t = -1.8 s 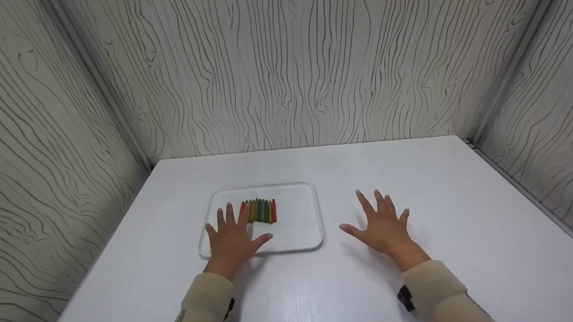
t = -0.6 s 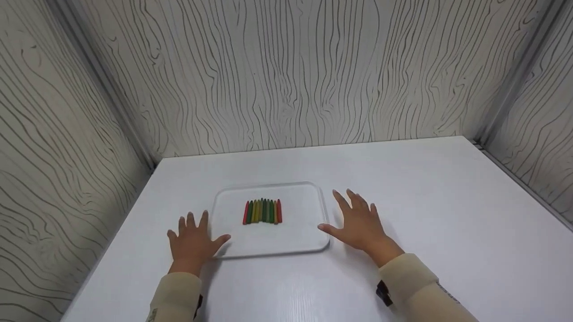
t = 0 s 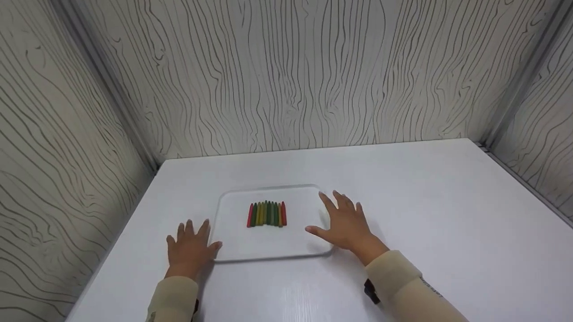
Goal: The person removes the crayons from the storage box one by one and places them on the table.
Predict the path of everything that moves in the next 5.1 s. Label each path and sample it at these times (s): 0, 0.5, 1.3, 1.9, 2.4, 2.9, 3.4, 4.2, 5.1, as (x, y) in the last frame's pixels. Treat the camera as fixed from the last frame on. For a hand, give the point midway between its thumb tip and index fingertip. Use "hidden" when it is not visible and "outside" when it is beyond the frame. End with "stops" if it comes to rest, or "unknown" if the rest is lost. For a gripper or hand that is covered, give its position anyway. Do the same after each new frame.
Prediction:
red crayon: (284, 214) (284, 214) (284, 214) (284, 214) (284, 214) (305, 248) (309, 253) (322, 251) (374, 250)
left hand: (220, 240) (219, 241) (221, 246) (227, 259) (232, 270) (233, 276) (232, 279) stops
right hand: (321, 218) (308, 217) (304, 221) (309, 231) (312, 241) (315, 249) (314, 257) (324, 255) (378, 253)

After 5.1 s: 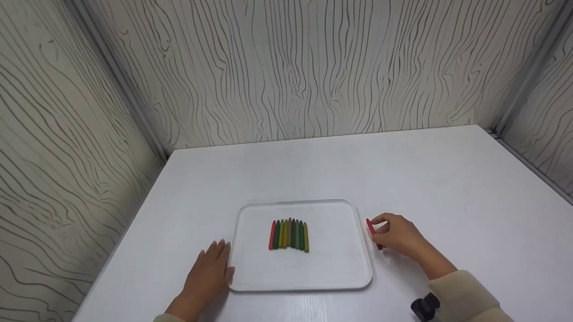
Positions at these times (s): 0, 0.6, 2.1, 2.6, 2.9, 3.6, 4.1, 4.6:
right hand: (380, 239) (378, 245) (379, 233) (371, 225) (360, 226) (336, 231) (321, 237) (311, 240)

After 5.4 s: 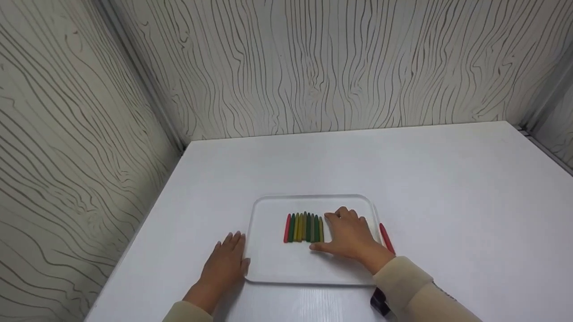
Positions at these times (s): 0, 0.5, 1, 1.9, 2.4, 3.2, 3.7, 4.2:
yellow crayon: (321, 230) (323, 230) (328, 228) (328, 224) (344, 216) (383, 215) (396, 226) (397, 235)
right hand: (325, 239) (326, 240) (333, 237) (337, 235) (352, 226) (389, 225) (403, 237) (404, 245)

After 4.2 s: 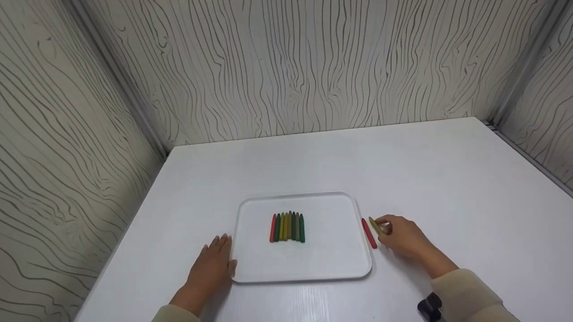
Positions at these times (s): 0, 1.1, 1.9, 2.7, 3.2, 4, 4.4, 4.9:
right hand: (385, 237) (388, 231) (375, 218) (339, 219) (324, 222) (309, 232) stops

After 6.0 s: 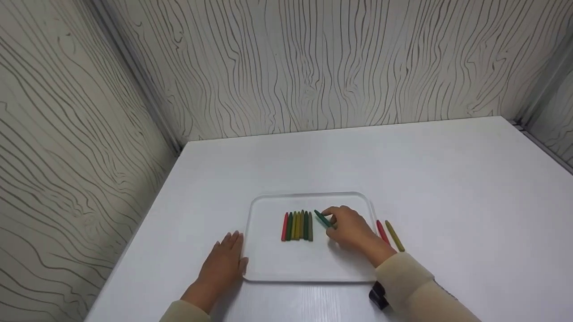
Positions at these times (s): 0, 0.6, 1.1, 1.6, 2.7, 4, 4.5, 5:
green crayon: (324, 219) (340, 211) (366, 208) (390, 216) (400, 232) stops
right hand: (332, 230) (349, 221) (376, 218) (397, 228) (408, 244) (400, 220) (375, 217) (348, 220)

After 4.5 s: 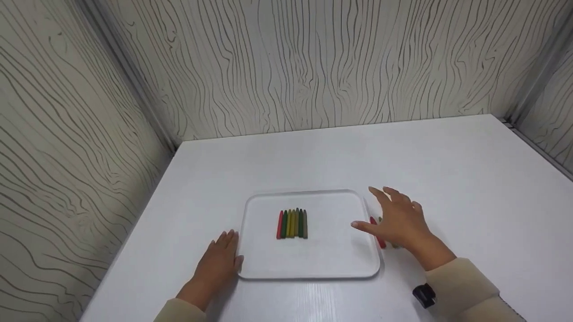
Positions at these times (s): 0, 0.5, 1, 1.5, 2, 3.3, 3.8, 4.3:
brown crayon: (305, 224) (305, 224) (305, 224) (305, 224) (305, 224) (311, 218) (320, 210) (341, 204)
right hand: (369, 213) (342, 217) (323, 222) (313, 227) (308, 232) (321, 229) (330, 220) (351, 215)

